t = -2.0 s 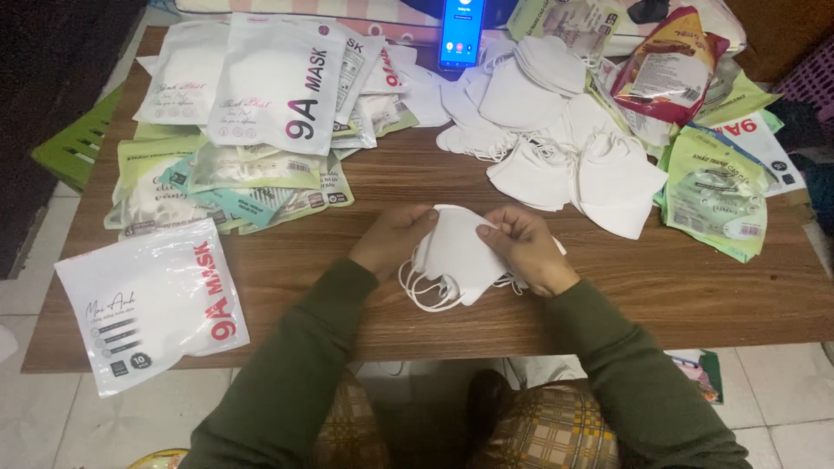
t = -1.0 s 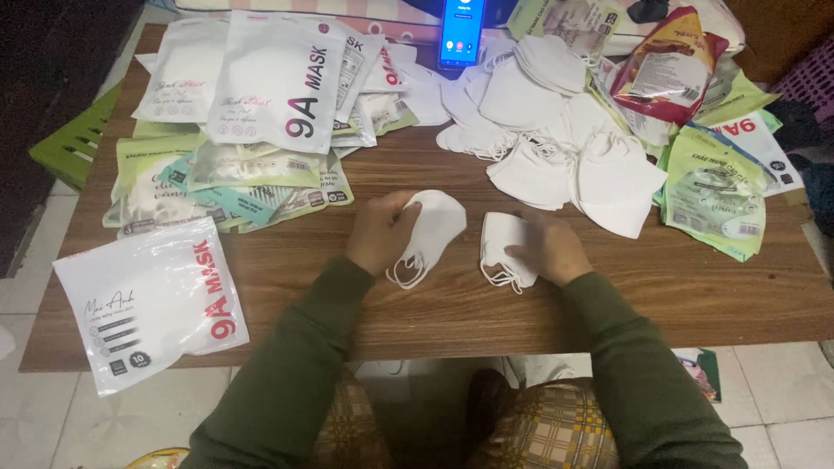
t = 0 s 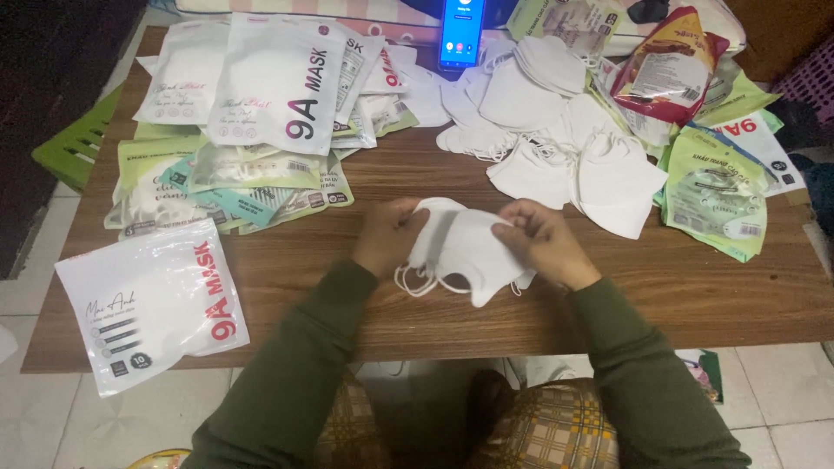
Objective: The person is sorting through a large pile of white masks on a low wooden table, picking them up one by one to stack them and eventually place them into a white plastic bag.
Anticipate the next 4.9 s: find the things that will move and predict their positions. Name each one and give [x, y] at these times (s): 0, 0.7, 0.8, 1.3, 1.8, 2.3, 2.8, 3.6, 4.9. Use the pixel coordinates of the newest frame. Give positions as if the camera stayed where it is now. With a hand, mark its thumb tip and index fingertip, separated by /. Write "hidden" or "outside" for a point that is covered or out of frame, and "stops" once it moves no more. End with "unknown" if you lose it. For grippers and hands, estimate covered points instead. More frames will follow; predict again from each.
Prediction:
stack of white masks: [430, 234] [449, 254] [450, 254] [453, 250] [438, 236] [439, 237] [434, 236] [449, 260] [431, 253]
white folded mask: [480, 254] [465, 254] [465, 255] [461, 250] hidden hidden hidden hidden hidden
white folded mask: hidden hidden hidden hidden [505, 246] [506, 246] [510, 245] [467, 262] hidden
left hand: [425, 211]/[432, 204] [436, 223]/[446, 215] [438, 224]/[447, 217] [439, 226]/[451, 182] [409, 213]/[429, 204] [423, 216]/[432, 205] [419, 213]/[427, 205] [442, 227]/[443, 225] [431, 220]/[436, 220]
right hand: [499, 231]/[496, 223] [476, 233]/[481, 227] [473, 235]/[479, 226] [477, 228]/[478, 222] [518, 251]/[525, 219] [532, 241]/[527, 213] [532, 229]/[530, 218] [485, 238]/[481, 237] [485, 238]/[486, 235]

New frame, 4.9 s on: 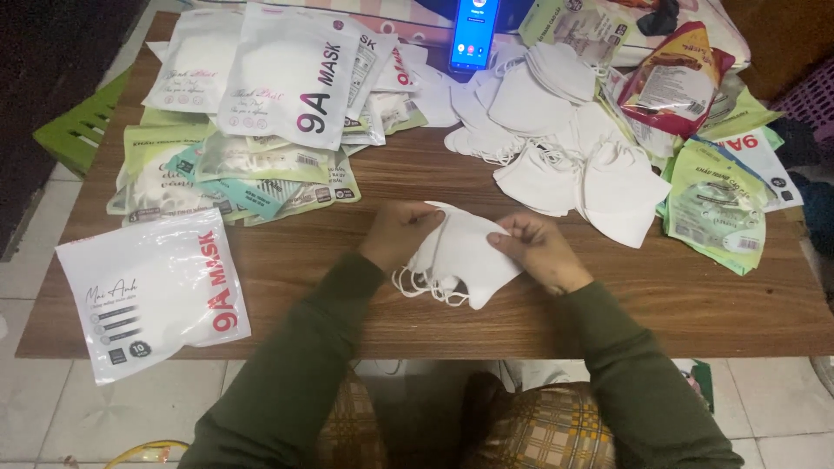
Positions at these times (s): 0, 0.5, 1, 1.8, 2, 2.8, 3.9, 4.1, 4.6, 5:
stack of white masks: [437, 250] [457, 258] [431, 219] [428, 210] [428, 213] [430, 222] [414, 263] [402, 251] [357, 201] [447, 198]
small stack of white masks: [538, 181] [538, 181] [538, 181] [528, 161] [536, 154] [548, 245] [531, 259] [520, 247] [524, 222] [521, 193]
left hand: [438, 217]/[443, 218] [443, 224]/[447, 225] [413, 191]/[420, 192] [411, 185]/[413, 185] [413, 187]/[417, 188] [415, 193]/[420, 193] [399, 234]/[398, 236] [380, 223]/[382, 225] [328, 173]/[334, 173] [432, 170]/[431, 171]
right hand: [491, 238]/[491, 235] [478, 239]/[479, 236] [510, 239]/[511, 229] [535, 190]/[530, 160] [540, 193]/[541, 137] [535, 250]/[544, 217] [529, 256]/[530, 241] [515, 247]/[520, 230] [525, 228]/[530, 213] [529, 203]/[533, 191]

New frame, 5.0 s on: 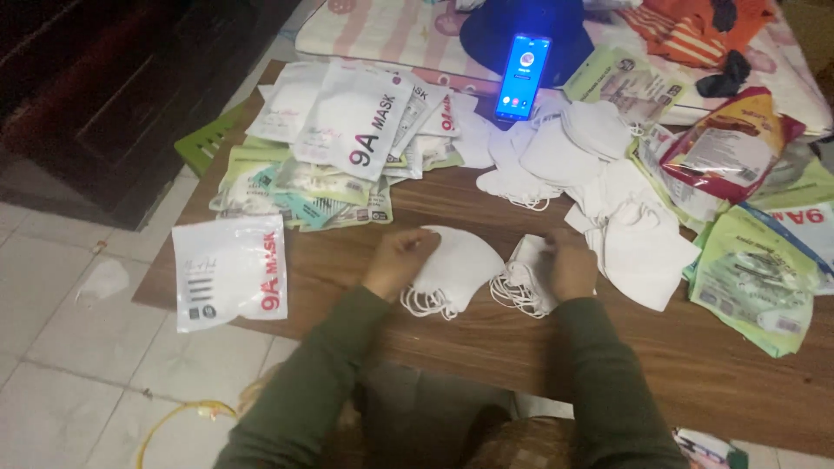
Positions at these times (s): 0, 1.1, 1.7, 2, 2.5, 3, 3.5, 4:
stack of white masks: [453, 268] [450, 300] [453, 311] [429, 274] [437, 287] [445, 303] [449, 305] [437, 287]
small stack of white masks: [529, 274] [533, 246] stops
white folded mask: [532, 267] [470, 298] [468, 308] hidden hidden hidden hidden hidden
white folded mask: hidden hidden hidden [522, 276] [524, 279] [460, 302] [457, 306] hidden
left hand: [438, 242]/[437, 238] [439, 265]/[445, 266] [447, 287]/[450, 281] [418, 266]/[423, 261] [414, 263]/[418, 263] [422, 272]/[427, 270] [439, 283]/[437, 275] [419, 267]/[421, 261]
right hand: [545, 257]/[548, 243] [478, 271]/[478, 266] [466, 283]/[464, 278] [539, 256]/[547, 242] [545, 268]/[544, 256] [471, 277]/[469, 270] [464, 278]/[463, 274] [531, 273]/[539, 252]

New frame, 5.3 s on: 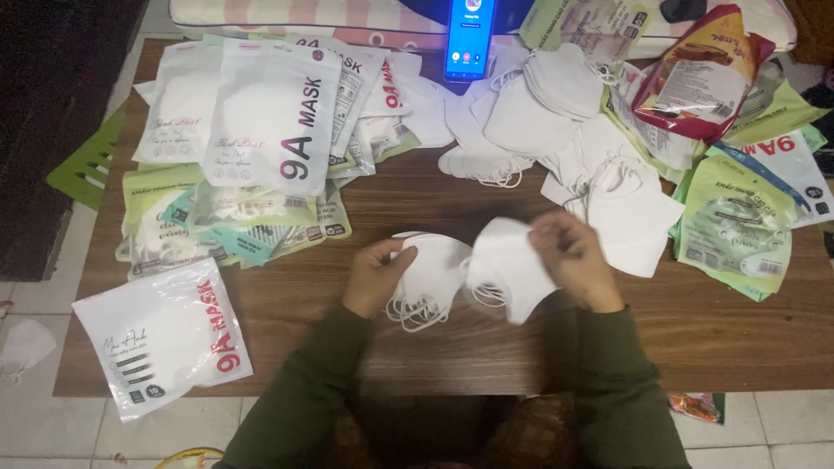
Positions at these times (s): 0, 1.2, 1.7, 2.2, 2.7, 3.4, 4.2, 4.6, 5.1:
stack of white masks: [430, 275] [440, 276] [442, 277] [440, 277] [429, 274] [450, 290] [451, 269] [453, 269] [443, 274]
white folded mask: hidden [520, 261] [520, 261] [522, 261] [495, 274] [463, 289] hidden hidden hidden
left hand: [413, 251]/[414, 247] [420, 257]/[420, 248] [418, 259]/[420, 251] [418, 258]/[421, 250] [416, 253]/[419, 246] [430, 259]/[434, 256] [433, 263]/[442, 252] [430, 259]/[438, 251] [416, 252]/[419, 248]
right hand: [534, 236]/[535, 230] [533, 247]/[537, 236] [538, 258]/[544, 242] [538, 252]/[542, 242] [505, 261]/[507, 248] [462, 274]/[463, 271] [515, 243]/[520, 235] [524, 243]/[527, 233] [533, 256]/[542, 234]

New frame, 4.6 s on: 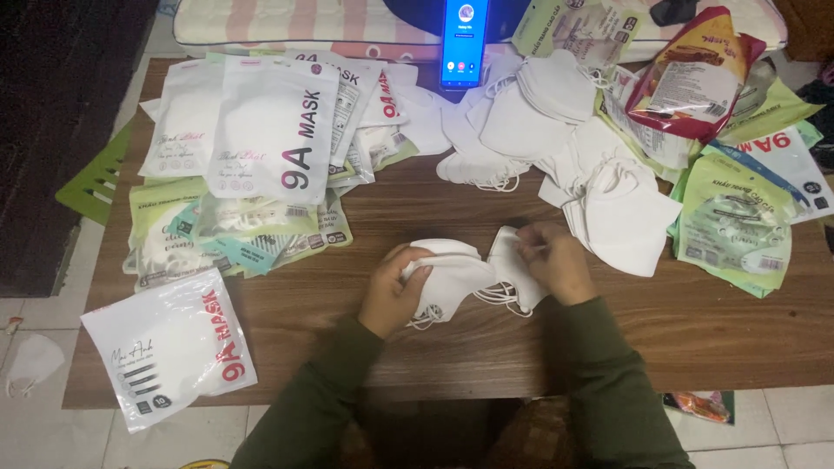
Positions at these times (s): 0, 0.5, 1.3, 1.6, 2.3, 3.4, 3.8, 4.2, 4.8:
stack of white masks: [450, 275] [441, 280] [448, 280] [444, 279] [452, 291] [433, 276] [372, 225] [387, 237] [417, 267]
white folded mask: [517, 266] [519, 265] [524, 257] [530, 255] [465, 291] hidden hidden hidden hidden
white folded mask: hidden hidden hidden hidden hidden hidden [428, 270] [428, 280] [527, 264]
left hand: [427, 266]/[434, 257] [413, 259]/[416, 255] [426, 253]/[427, 247] [417, 257]/[419, 248] [424, 259]/[440, 260] [418, 267]/[424, 254] [342, 221]/[341, 206] [356, 220]/[358, 210] [403, 245]/[401, 241]
right hand: [521, 248]/[523, 238] [530, 261]/[538, 239] [540, 240]/[546, 229] [554, 233]/[557, 226] [467, 268]/[468, 264] [466, 245]/[463, 249] [426, 283]/[450, 247] [432, 287]/[445, 263] [535, 274]/[552, 245]

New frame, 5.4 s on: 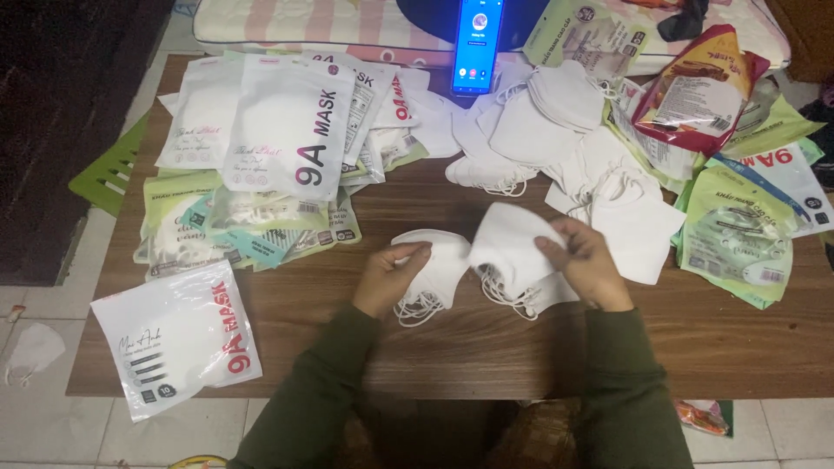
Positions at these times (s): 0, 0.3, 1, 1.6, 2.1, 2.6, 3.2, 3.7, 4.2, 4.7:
stack of white masks: [433, 268] [450, 283] [442, 278] [443, 278] [440, 278] [439, 277] [436, 276] [443, 281] [449, 287] [442, 277]
small stack of white masks: [545, 287] [545, 287] [545, 287] [545, 287] [545, 287] [530, 268] [540, 264] stops
white folded mask: [513, 246] [463, 284] hidden hidden hidden hidden hidden hidden hidden hidden
white folded mask: hidden hidden [524, 268] [524, 268] [525, 268] [528, 262] [533, 246] [467, 281] [457, 288] hidden
left hand: [428, 254]/[430, 247] [438, 262]/[439, 257] [424, 255]/[430, 257] [425, 256]/[428, 257] [421, 256]/[426, 257] [420, 254]/[424, 256] [417, 252]/[421, 254] [425, 250]/[433, 257] [433, 258]/[437, 263] [424, 255]/[432, 257]
right hand: [536, 240]/[539, 232] [480, 269]/[479, 266] [526, 270]/[542, 240] [524, 269]/[545, 238] [538, 261]/[550, 241] [548, 255]/[557, 237] [548, 234]/[552, 228] [479, 268]/[483, 263] [464, 274]/[468, 268] [533, 256]/[553, 232]

